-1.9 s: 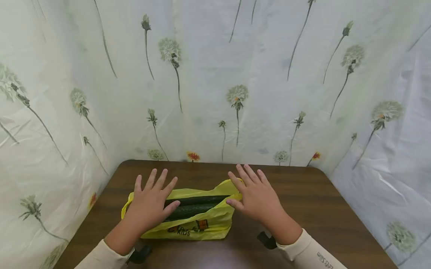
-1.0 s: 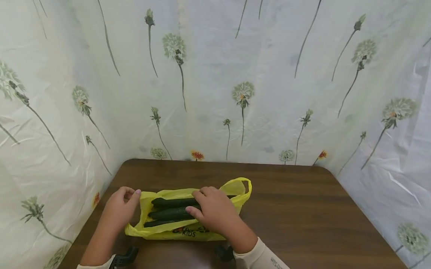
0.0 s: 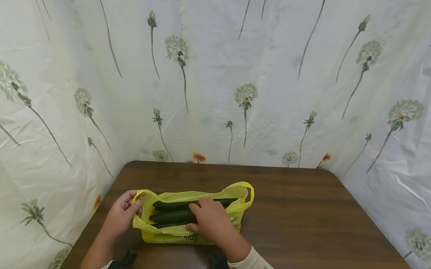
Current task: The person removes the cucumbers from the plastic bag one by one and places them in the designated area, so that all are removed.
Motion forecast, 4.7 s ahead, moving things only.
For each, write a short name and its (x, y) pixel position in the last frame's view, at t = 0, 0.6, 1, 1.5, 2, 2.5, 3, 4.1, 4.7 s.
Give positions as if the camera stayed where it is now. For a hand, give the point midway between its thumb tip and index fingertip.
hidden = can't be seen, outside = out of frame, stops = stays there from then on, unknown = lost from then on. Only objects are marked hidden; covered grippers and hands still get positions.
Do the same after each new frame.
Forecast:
long slender green cucumber: (187, 216) (187, 214) (186, 213) (190, 214) (189, 213) (188, 213) (189, 210) (192, 196) (205, 189)
right hand: (198, 214) (200, 215) (200, 215) (200, 217) (202, 216) (203, 216) (203, 214) (201, 202) (209, 194)

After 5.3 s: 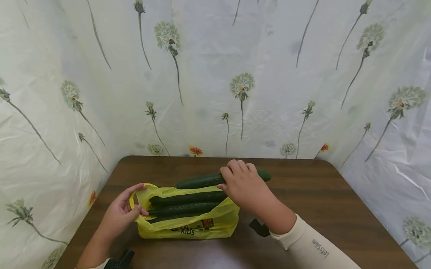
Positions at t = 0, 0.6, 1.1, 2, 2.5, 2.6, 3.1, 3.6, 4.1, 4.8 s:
long slender green cucumber: (224, 179) (243, 179) (260, 176) (278, 182) (282, 189) (283, 189) stops
right hand: (230, 180) (249, 180) (264, 177) (280, 181) (283, 187) (283, 188) (284, 191) (282, 191) (281, 193) (274, 182)

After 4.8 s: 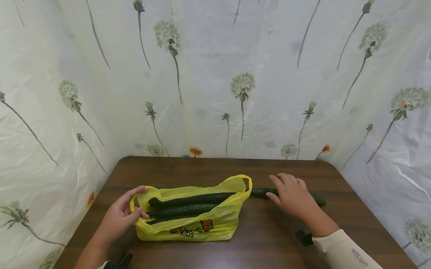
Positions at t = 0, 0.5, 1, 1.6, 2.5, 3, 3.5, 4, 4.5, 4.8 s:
right hand: (275, 183) (258, 180) (230, 185) (210, 191) (193, 202) (193, 198) (192, 200) (195, 201) stops

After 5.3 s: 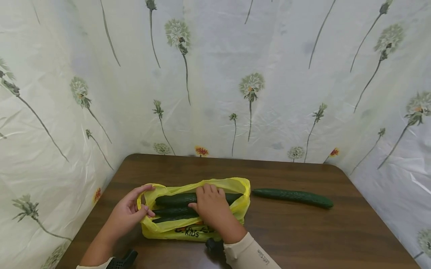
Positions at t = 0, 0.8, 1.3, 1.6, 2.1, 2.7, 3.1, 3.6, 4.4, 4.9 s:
thick dark green cucumber: (198, 199) (199, 199) (196, 198) (192, 199) (191, 198) (202, 194) (211, 191) (211, 181) (239, 183) (259, 193)
right hand: (204, 201) (207, 203) (206, 202) (203, 204) (202, 201) (212, 198) (220, 192) (223, 181) (247, 183) (264, 191)

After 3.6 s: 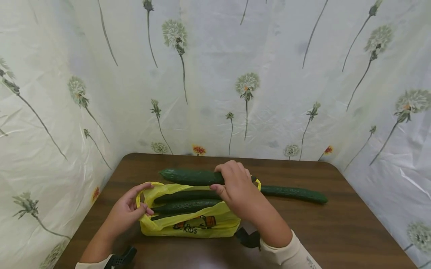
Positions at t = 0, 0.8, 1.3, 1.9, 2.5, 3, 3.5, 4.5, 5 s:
thick dark green cucumber: (209, 178) (236, 180) (255, 189) (275, 193) (294, 197) (294, 200) stops
right hand: (220, 177) (244, 180) (260, 188) (276, 193) (292, 196) (290, 198) stops

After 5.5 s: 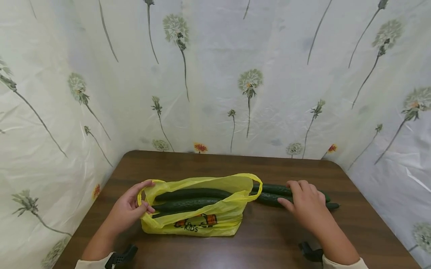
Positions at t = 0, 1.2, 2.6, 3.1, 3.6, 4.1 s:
right hand: (288, 191) (230, 192) (200, 198) stops

